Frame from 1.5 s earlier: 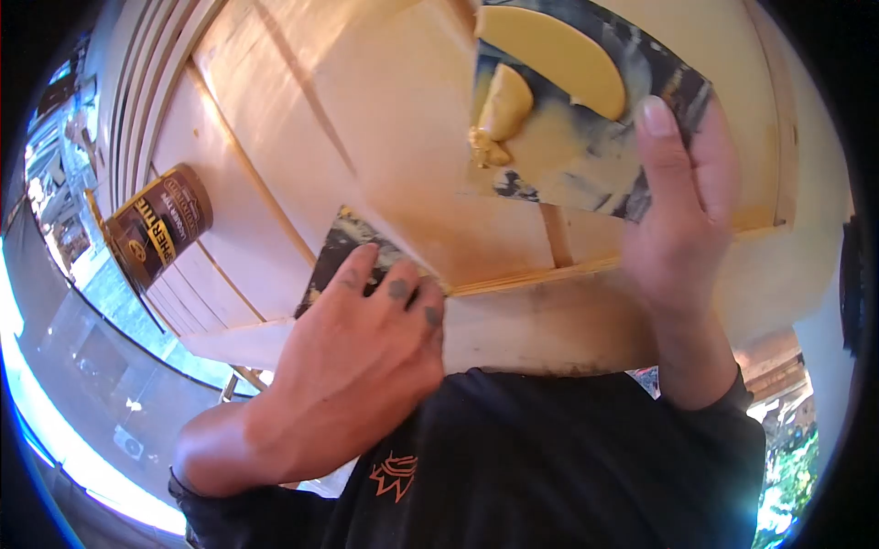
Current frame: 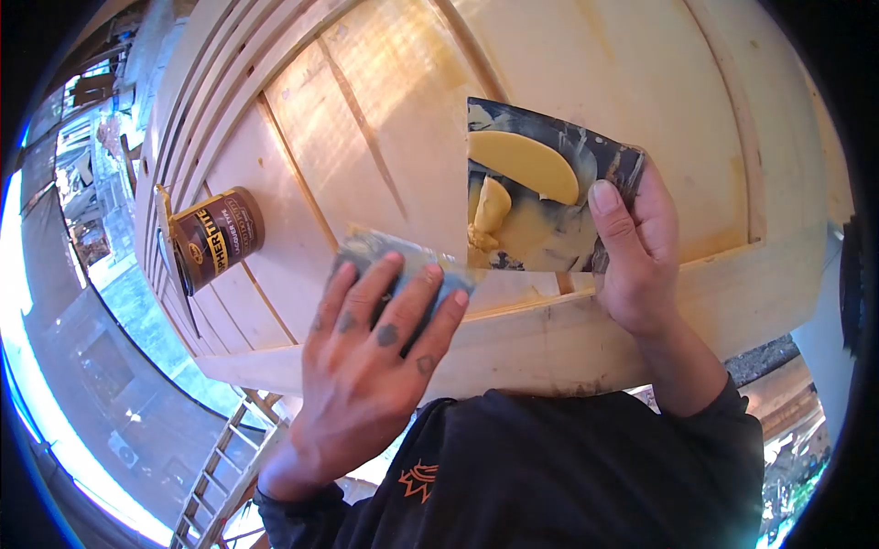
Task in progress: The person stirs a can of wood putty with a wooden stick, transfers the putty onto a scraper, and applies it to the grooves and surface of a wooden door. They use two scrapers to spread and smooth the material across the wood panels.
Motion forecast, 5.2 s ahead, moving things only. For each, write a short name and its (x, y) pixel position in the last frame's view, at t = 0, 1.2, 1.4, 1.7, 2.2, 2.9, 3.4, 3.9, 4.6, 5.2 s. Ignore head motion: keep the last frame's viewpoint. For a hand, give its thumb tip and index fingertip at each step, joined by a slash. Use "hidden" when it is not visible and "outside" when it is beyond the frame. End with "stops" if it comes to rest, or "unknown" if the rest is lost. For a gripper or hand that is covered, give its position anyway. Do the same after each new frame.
small metal scraper: (401, 281) (399, 349) (395, 344) (421, 270) (418, 281) (323, 275) (289, 328) (283, 331) (396, 307) (377, 351)
wide scraper loaded with putty: (547, 189) (559, 163) (561, 160) (574, 155) (587, 157) (602, 149) (638, 177) (647, 179) (539, 257) (537, 295)
left hand: (414, 348)/(443, 305) (378, 354)/(427, 325) (373, 351)/(422, 324) (439, 333)/(475, 300) (446, 348)/(454, 327) (315, 314)/(337, 288) (283, 351)/(267, 319) (298, 345)/(280, 309) (402, 340)/(413, 329) (410, 411)/(442, 379)

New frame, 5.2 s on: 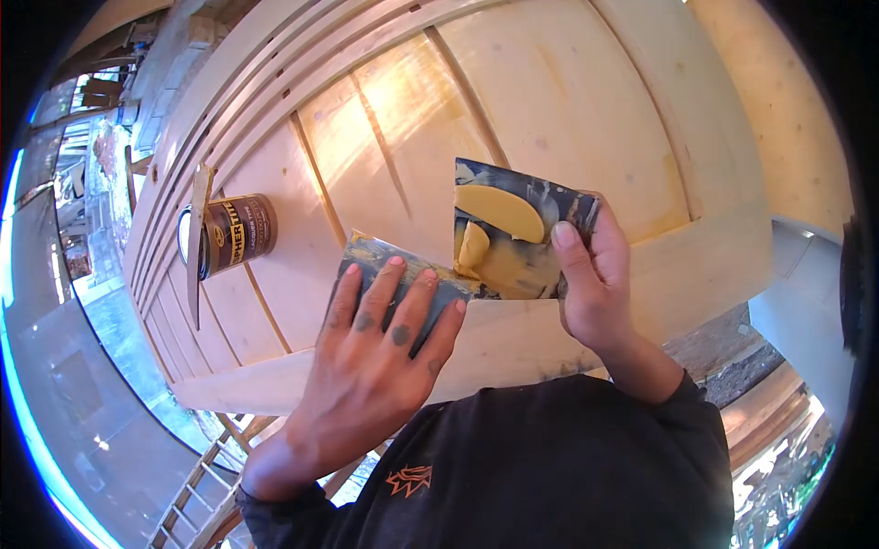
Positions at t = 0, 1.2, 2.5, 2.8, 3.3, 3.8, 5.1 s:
small metal scraper: (398, 288) (393, 325) (310, 283) (347, 298) (340, 323) (350, 326) (360, 290)
wide scraper loaded with putty: (519, 231) (533, 145) (516, 157) (436, 232) (464, 255) (480, 191) (488, 191)
left hand: (422, 347)/(451, 310) (384, 346)/(415, 315) (299, 298)/(321, 264) (352, 329)/(334, 300) (354, 366)/(371, 335) (348, 361)/(368, 318) (378, 331)/(399, 307)
right hand: (563, 221)/(546, 204) (575, 132)/(559, 111) (549, 142)/(530, 119) (471, 210)/(449, 189) (500, 254)/(486, 217) (514, 193)/(507, 168) (526, 189)/(518, 158)

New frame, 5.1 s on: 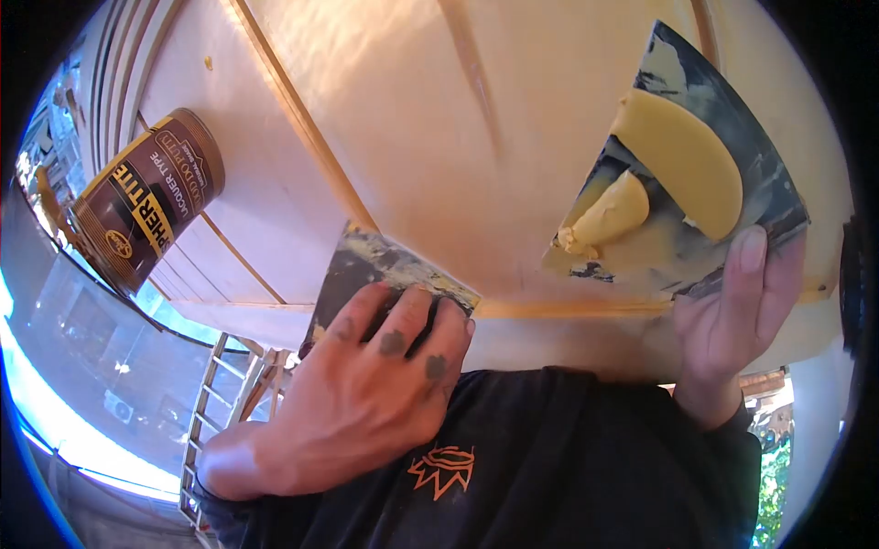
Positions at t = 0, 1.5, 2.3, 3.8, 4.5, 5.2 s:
small metal scraper: (385, 291) (384, 332) (327, 287) (335, 283) (659, 249) (435, 285)
wide scraper loaded with putty: (676, 178) (686, 167) (684, 170) (795, 291) (746, 408) (695, 454)
left hand: (424, 374)/(457, 330) (350, 365)/(391, 330) (368, 371)/(365, 344) (365, 363)/(384, 337) (609, 363)/(602, 347) (576, 378)/(563, 357)
right hand: (756, 249)/(756, 162) (764, 237)/(761, 155) (770, 238)/(764, 156) (814, 345)/(829, 287) (749, 455)/(782, 408) (686, 485)/(705, 461)

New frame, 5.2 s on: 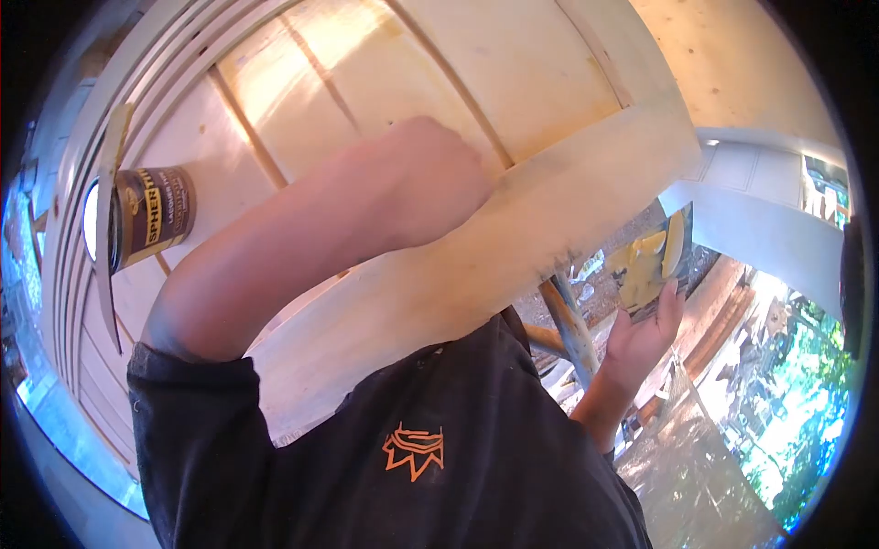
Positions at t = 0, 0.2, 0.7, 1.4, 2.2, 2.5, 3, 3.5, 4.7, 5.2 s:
small metal scraper: (340, 162) (313, 182) (304, 217) (385, 307) (368, 295) (350, 317) (309, 312) (331, 307) (279, 223) (422, 155)
wide scraper loaded with putty: (654, 261) (640, 253) (575, 204) (504, 238) (455, 286) (439, 257) (427, 255) (426, 269) (558, 201) (592, 148)
left hand: (450, 189)/(440, 197) (368, 238)/(361, 244) (287, 251)/(323, 184) (366, 337)/(403, 347) (352, 361)/(399, 345) (302, 368)/(370, 335) (271, 337)/(298, 300) (295, 307)/(322, 287) (261, 242)/(289, 187) (420, 201)/(457, 167)
right hand: (676, 282)/(671, 260) (666, 275)/(658, 255) (614, 214)/(600, 178) (567, 235)/(537, 191) (481, 243)/(448, 222) (479, 211)/(454, 199) (470, 215)/(457, 209) (461, 226)/(457, 223) (597, 189)/(575, 167) (630, 156)/(620, 134)

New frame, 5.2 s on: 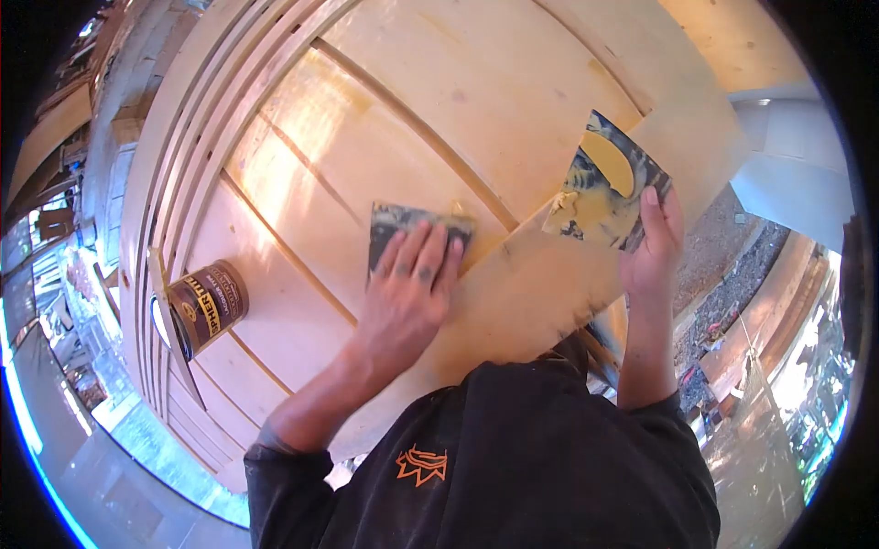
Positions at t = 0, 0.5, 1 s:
small metal scraper: (416, 240) (432, 251) (424, 242)

